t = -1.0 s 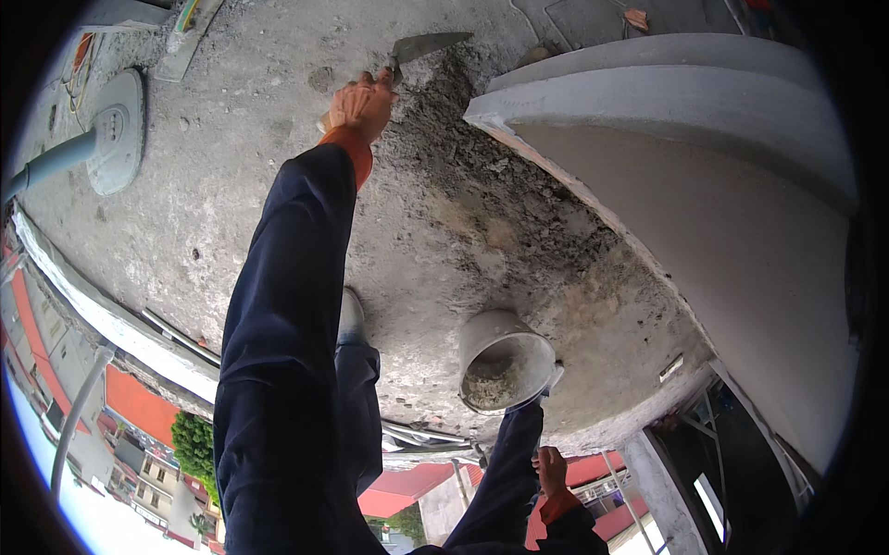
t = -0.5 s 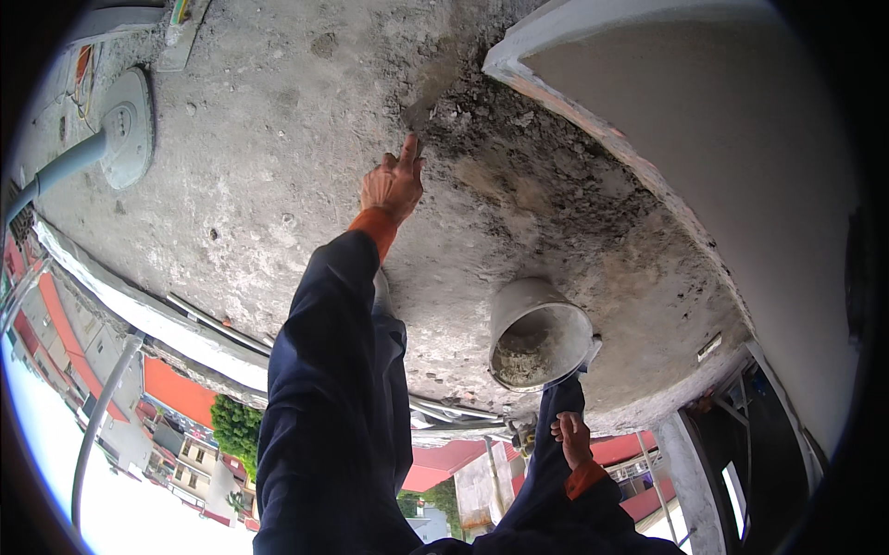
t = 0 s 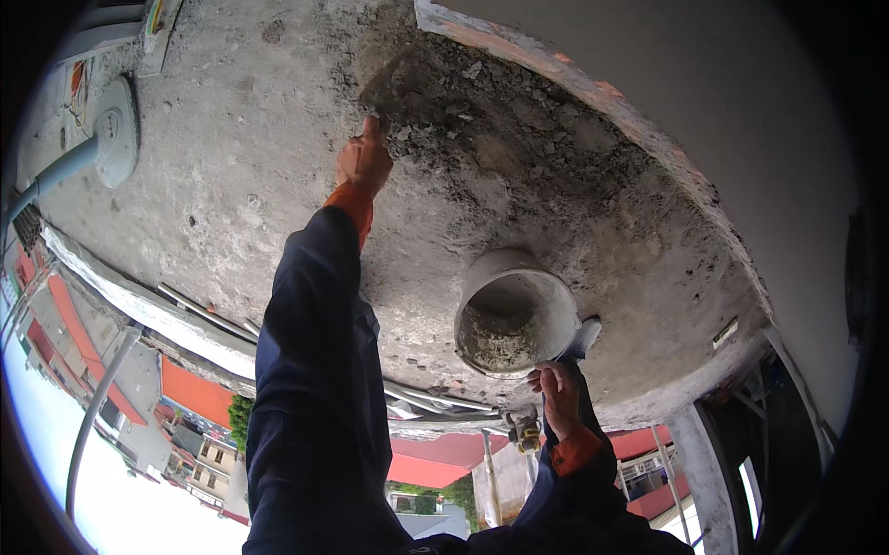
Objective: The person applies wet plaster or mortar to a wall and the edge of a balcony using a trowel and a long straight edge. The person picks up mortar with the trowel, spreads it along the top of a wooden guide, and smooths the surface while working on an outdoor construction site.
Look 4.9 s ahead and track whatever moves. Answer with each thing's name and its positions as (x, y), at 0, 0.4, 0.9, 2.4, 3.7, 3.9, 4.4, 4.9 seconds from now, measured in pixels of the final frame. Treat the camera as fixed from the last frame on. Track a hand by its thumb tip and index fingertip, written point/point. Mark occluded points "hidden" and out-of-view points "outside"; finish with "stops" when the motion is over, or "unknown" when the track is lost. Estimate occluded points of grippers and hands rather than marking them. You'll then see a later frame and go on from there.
pointed steel trowel with wooden handle: (378, 94) (435, 141) (358, 147) (526, 239) (518, 204) (563, 234) (454, 120) (564, 203)
left hand: (383, 141)/(374, 129) (440, 189)/(434, 169) (383, 201)/(367, 191) (545, 273)/(511, 236) (449, 362)/(436, 335) (474, 361)/(467, 334) (448, 336)/(436, 309) (479, 341)/(469, 311)
right hand: (544, 372)/(538, 366) (545, 371)/(541, 366) (537, 368)/(534, 365) (539, 278)/(516, 274) (506, 211)/(507, 222) (549, 246)/(551, 254) (436, 145)/(443, 160) (555, 202)/(554, 215)

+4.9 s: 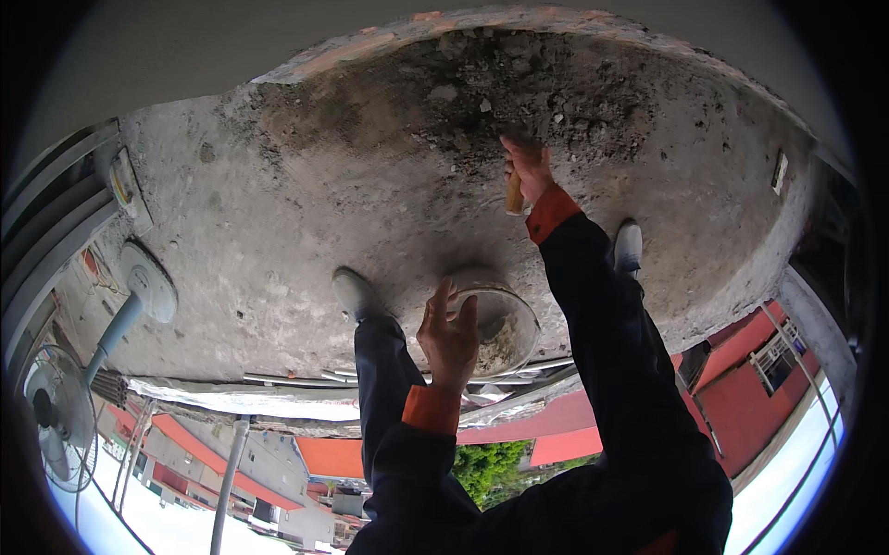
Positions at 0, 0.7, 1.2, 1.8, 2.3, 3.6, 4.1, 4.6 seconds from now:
pointed steel trowel with wooden handle: (511, 132) (472, 110) (622, 115) (583, 124) (518, 140) (554, 177) (555, 213) (671, 260)
left hand: (473, 302)/(450, 279) (482, 302)/(467, 283) (500, 301)/(483, 280) (502, 303)/(487, 281) (498, 296)/(482, 278) (510, 298)/(495, 279) (503, 288)/(489, 270) (627, 306)/(623, 274)
right hand: (502, 136)/(509, 148) (479, 123)/(489, 140) (618, 126)/(613, 130) (577, 129)/(578, 142) (536, 161)/(547, 152) (570, 203)/(575, 194) (579, 231)/(583, 220) (667, 295)/(669, 294)

